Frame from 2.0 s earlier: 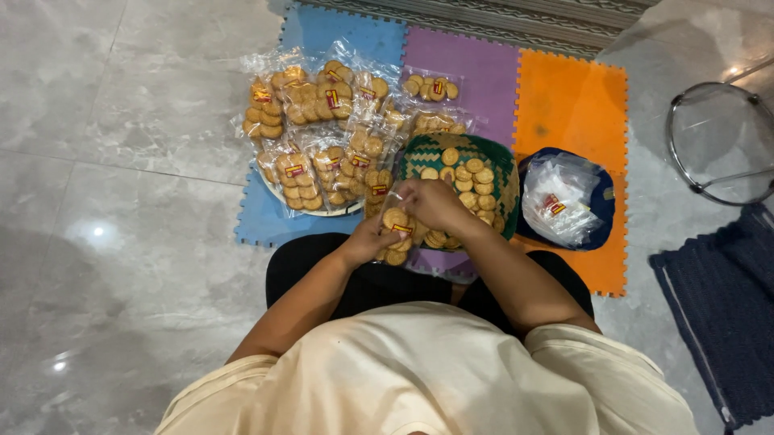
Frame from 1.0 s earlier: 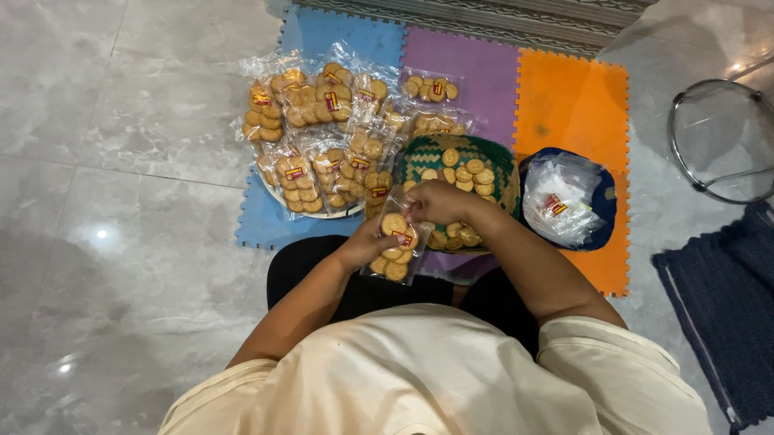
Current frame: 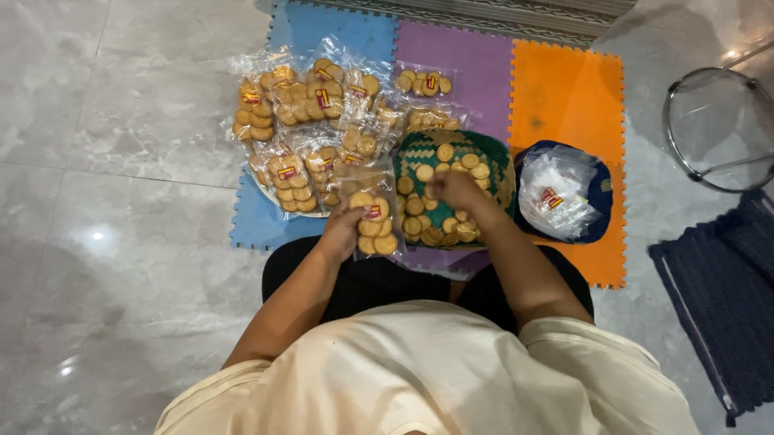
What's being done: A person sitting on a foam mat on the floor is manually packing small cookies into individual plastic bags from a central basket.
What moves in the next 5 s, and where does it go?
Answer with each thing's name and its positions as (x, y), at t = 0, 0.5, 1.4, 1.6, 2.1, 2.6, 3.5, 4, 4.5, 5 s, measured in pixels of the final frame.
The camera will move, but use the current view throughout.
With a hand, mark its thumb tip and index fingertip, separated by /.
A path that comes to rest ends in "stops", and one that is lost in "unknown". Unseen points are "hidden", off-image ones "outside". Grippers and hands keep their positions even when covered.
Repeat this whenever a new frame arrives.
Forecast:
clear bag filled with cookies: (373, 215) (365, 208) (380, 217) (383, 224) (389, 231) (389, 230) (397, 239) (401, 236) (402, 242) (406, 243)
round golden cookie: hidden hidden (438, 164) (437, 162) (404, 204) hidden hidden hidden hidden hidden
left hand: (371, 210)/(370, 197) (361, 204)/(360, 193) (384, 218)/(380, 202) (391, 225)/(389, 205) (394, 233)/(395, 219) (396, 228)/(396, 216) (406, 220)/(403, 213) (400, 206)/(402, 206) (397, 206)/(401, 205) (390, 206)/(397, 206)
right hand: (429, 194)/(431, 189) (409, 204)/(408, 196) (436, 171)/(441, 157) (435, 170)/(447, 152) (412, 198)/(406, 199) (408, 216)/(409, 205) (410, 216)/(412, 209) (411, 205)/(414, 168) (427, 208)/(425, 210) (428, 211)/(426, 212)

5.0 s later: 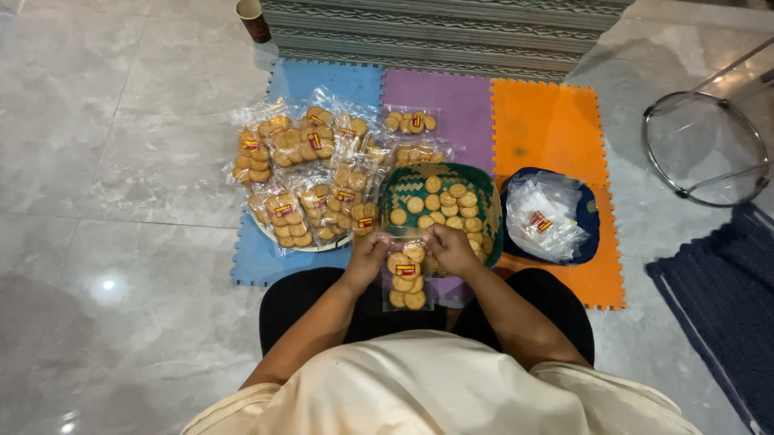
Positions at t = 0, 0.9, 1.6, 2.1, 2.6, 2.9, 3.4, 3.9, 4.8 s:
clear bag filled with cookies: (406, 273) (414, 274) (406, 263) (403, 267) (406, 261) (404, 263) (403, 261) (403, 265) (406, 224)
left hand: (388, 238)/(396, 237) (393, 245)/(395, 246) (385, 230)/(388, 232) (391, 234)/(392, 234) (383, 226)/(387, 230) (387, 226)/(390, 227) (380, 221)/(378, 227) (382, 225)/(383, 229) (326, 229)/(335, 231)
right hand: (426, 241)/(424, 242) (400, 243)/(402, 237) (405, 221)/(402, 222) (403, 228)/(401, 229) (405, 217)/(404, 221) (400, 222)/(400, 222) (408, 212)/(414, 219) (404, 217)/(412, 225) (429, 184)/(435, 189)

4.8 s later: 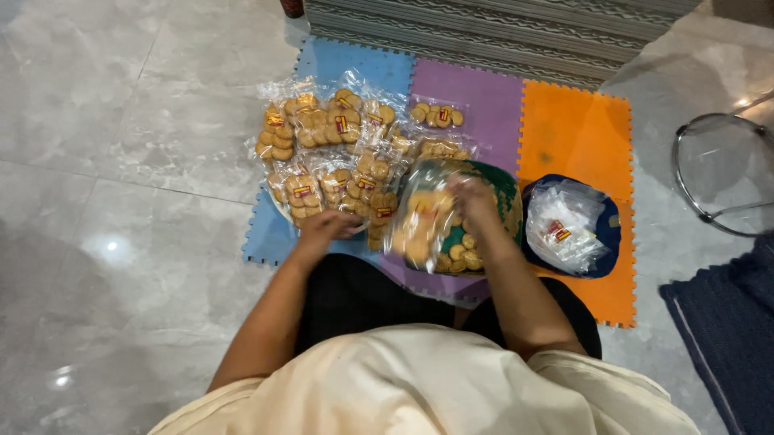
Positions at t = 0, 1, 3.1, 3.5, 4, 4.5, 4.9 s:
clear bag filled with cookies: (423, 220) (591, 22) stops
clear plastic bag with red and yellow label: (561, 228) (561, 228) (561, 228) (561, 228) (561, 228) (566, 221) (603, 205)
left hand: (343, 215)/(351, 218) (287, 297)/(246, 272) (285, 327)/(296, 257) (270, 330)/(277, 273) (281, 233)/(284, 215) (448, 156)/(453, 138) (452, 149)/(464, 145)
right hand: (452, 182)/(458, 188) (485, 158)/(487, 157) outside (651, 103)/(660, 97) (566, 215)/(589, 185) (597, 225)/(596, 211) (603, 183)/(597, 162)

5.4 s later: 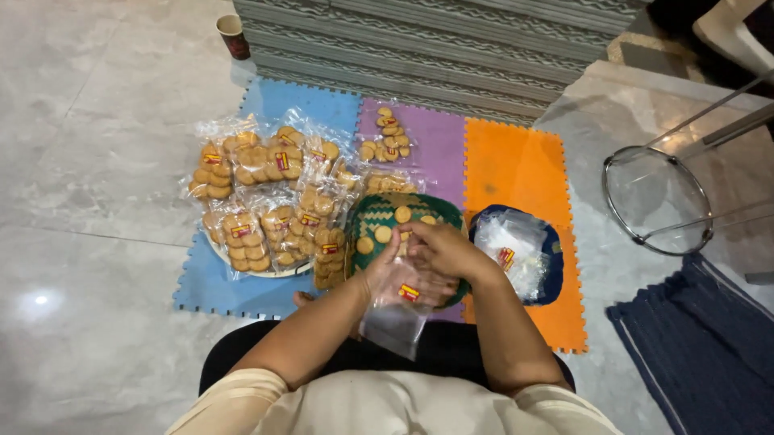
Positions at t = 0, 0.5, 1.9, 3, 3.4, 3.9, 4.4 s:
clear plastic bag with red and yellow label: (403, 302) (400, 278) (411, 255) (372, 246) (373, 247) (375, 256) (382, 263)
round golden cookie: hidden hidden hidden hidden (404, 252) (432, 202) (426, 205)
left hand: (394, 224)/(430, 256) (382, 212)/(406, 231) (408, 242)/(410, 233) (347, 205)/(369, 211) (349, 209)/(370, 216) (358, 210)/(381, 221) (367, 223)/(390, 234)
right hand: (413, 251)/(400, 228) (409, 239)/(404, 220) (417, 264)/(421, 262) (393, 274)/(386, 263) (408, 256)/(410, 255) (437, 207)/(436, 205) (435, 209)/(431, 199)

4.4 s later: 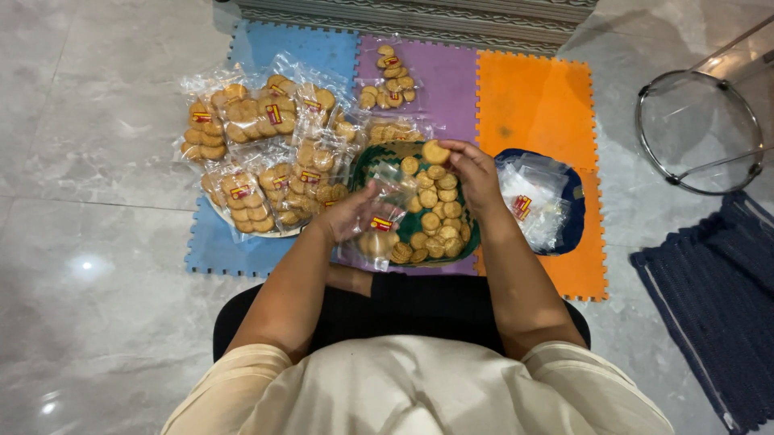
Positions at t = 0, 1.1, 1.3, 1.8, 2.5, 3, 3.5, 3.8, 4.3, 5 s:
clear plastic bag with red and yellow label: (382, 219) (381, 209) (381, 209) (368, 209) (388, 227) (405, 166) (404, 184) (397, 186) (393, 179) (398, 179)
round golden cookie: (435, 152) (391, 182) (389, 181) (375, 187) (379, 247) (384, 175) (392, 192) (384, 190) (388, 184) (402, 182)
round golden cookie: hidden hidden hidden (436, 154) (406, 195) (397, 161) (404, 184) (396, 180) (407, 178) (406, 172)
left hand: (372, 176)/(398, 186) (362, 165)/(390, 170) (360, 168)/(391, 172) (351, 172)/(384, 164) (387, 191)/(412, 194) (372, 177)/(376, 164) (382, 182)/(381, 182) (392, 195)/(382, 173) (386, 190)/(378, 165) (387, 193)/(376, 163)
right hand: (446, 156)/(441, 145) (432, 217)/(429, 206) (434, 218)/(430, 202) (446, 157)/(451, 143) (416, 190)/(408, 188) (434, 164)/(448, 165) (429, 194)/(418, 185) (414, 205)/(406, 191) (411, 193)/(419, 180) (423, 191)/(419, 178)

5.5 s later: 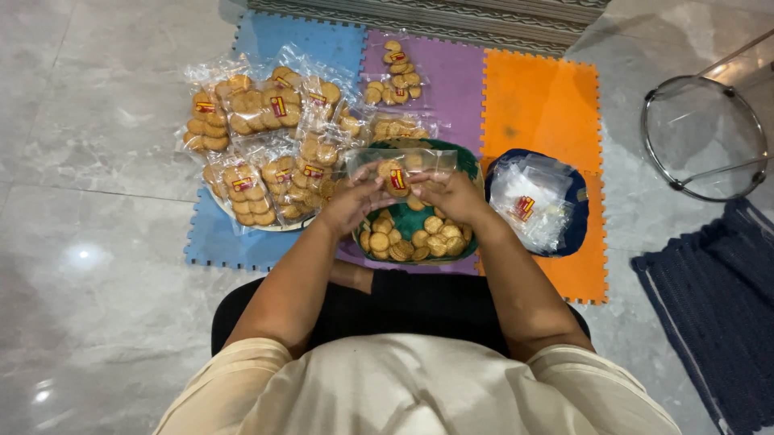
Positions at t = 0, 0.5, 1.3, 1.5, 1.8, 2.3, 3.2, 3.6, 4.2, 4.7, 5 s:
clear plastic bag with red and yellow label: (399, 176) (398, 180) (400, 181) (394, 188) (404, 180) (399, 186) (398, 187) (396, 181) (380, 166) stops
round golden cookie: (395, 185) (392, 189) (387, 190) (378, 195) (384, 190) (376, 197) (372, 199) (369, 195) (358, 184) stops
round golden cookie: (389, 170) (390, 169) (374, 173) (370, 175) (378, 174) (373, 176) (371, 178) (365, 174) (349, 165) stops
left hand: (384, 178)/(383, 157) (382, 181)/(379, 165) (378, 182)/(377, 170) (378, 181)/(379, 165) (372, 176)/(376, 164) (377, 183)/(376, 166) (380, 186)/(384, 165) (379, 182)/(380, 153) (358, 173)/(354, 159) (362, 177)/(359, 163) (357, 173)/(356, 163)
right hand: (415, 197)/(411, 183) (415, 200)/(405, 185) (407, 195)/(404, 181) (407, 205)/(399, 191) (412, 191)/(410, 178) (413, 208)/(405, 188) (407, 214)/(401, 192) (405, 199)/(405, 186) (446, 184)/(448, 181) (437, 238)/(439, 228) (443, 179)/(442, 175)

